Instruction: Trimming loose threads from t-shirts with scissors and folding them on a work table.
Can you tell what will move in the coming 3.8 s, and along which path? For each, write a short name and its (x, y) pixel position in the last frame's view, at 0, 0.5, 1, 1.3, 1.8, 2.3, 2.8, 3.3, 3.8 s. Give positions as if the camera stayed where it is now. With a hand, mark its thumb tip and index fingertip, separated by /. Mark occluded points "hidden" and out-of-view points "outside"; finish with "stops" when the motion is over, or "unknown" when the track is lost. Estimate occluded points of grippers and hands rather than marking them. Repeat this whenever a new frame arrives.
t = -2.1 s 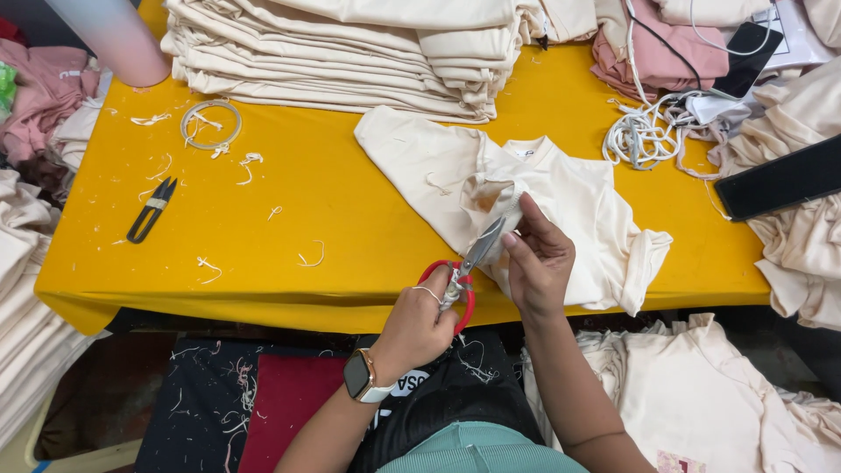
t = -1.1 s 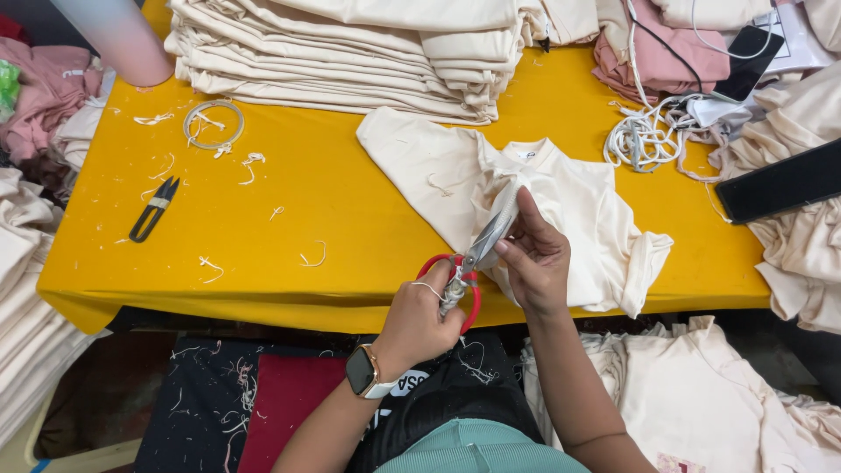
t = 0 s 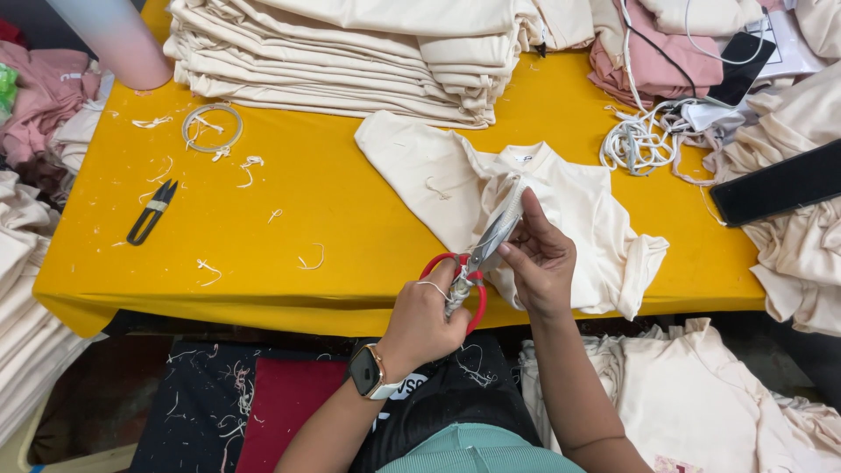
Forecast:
red-handled scissors: (467, 268) (461, 274) (467, 268) (467, 263) (466, 259) (465, 255) (460, 255) (454, 260) (446, 261)
left hand: (458, 310)/(463, 274) (450, 313)/(458, 281) (458, 308)/(469, 276) (460, 305)/(465, 271) (459, 302)/(463, 268) (457, 297)/(464, 265) (452, 300)/(461, 262) (446, 304)/(456, 267) (438, 299)/(451, 270)
right hand: (497, 248)/(529, 196) (501, 243)/(527, 200) (495, 248)/(527, 197) (489, 254)/(520, 202) (485, 257)/(515, 206) (483, 258)/(510, 210) (481, 260)/(501, 220) (475, 262)/(491, 224) (474, 260)/(488, 221)

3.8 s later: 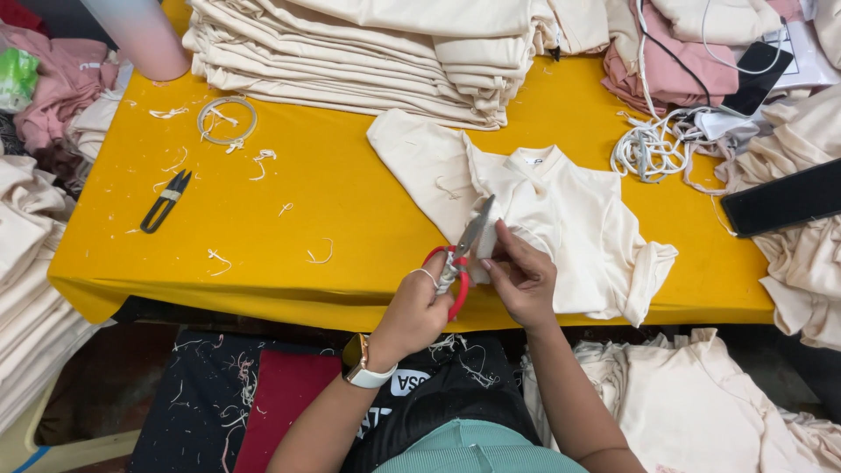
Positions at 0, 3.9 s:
red-handled scissors: (456, 260) (119, 252)
cream t-shirt: (535, 210) (469, 211)
left hand: (446, 298)/(460, 269) (305, 167)/(304, 159)
right hand: (483, 260)/(499, 222) (572, 224)/(530, 222)

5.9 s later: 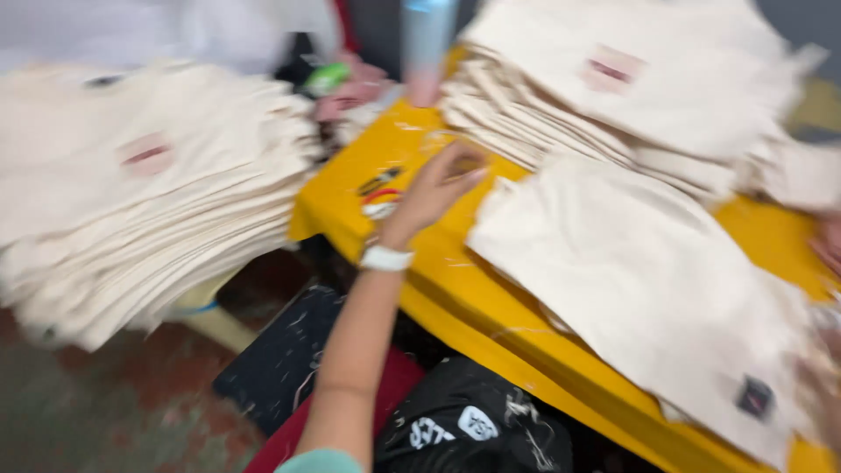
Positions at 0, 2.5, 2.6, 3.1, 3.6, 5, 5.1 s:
red-handled scissors: (385, 202) hidden (595, 332) (740, 432) (712, 412) (428, 210) (439, 212)

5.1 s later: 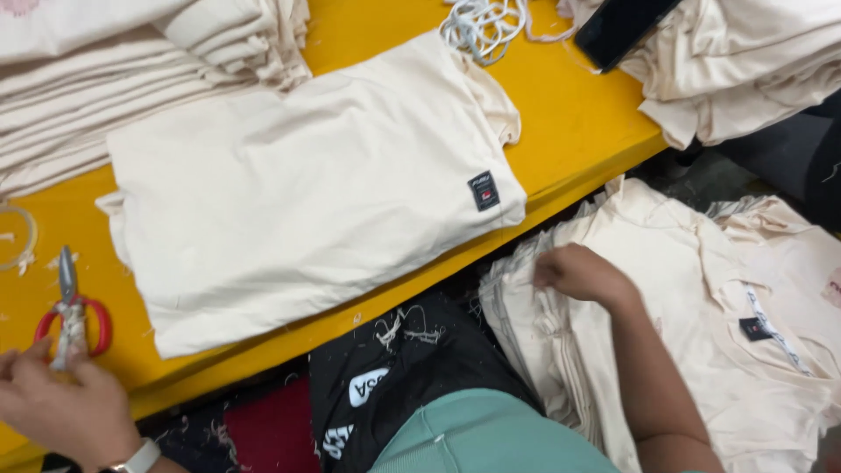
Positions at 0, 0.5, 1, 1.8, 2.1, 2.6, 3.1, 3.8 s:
cream t-shirt: (315, 197) (330, 196) (327, 201) (321, 219) (316, 212) (310, 203) stops
left hand: (118, 344)/(92, 341) (192, 352)/(191, 331) (189, 349)/(193, 342) (140, 367)/(119, 375) (92, 339)/(76, 325) (19, 358)/(27, 334) (112, 302)/(91, 288) (334, 257)/(346, 256)
right hand: (526, 237)/(521, 236) (508, 240)/(500, 244) (410, 286)/(406, 287) (549, 215)/(540, 201) (556, 196)/(537, 191) (563, 181)/(550, 170) (515, 194)/(496, 182) (412, 246)/(379, 232)

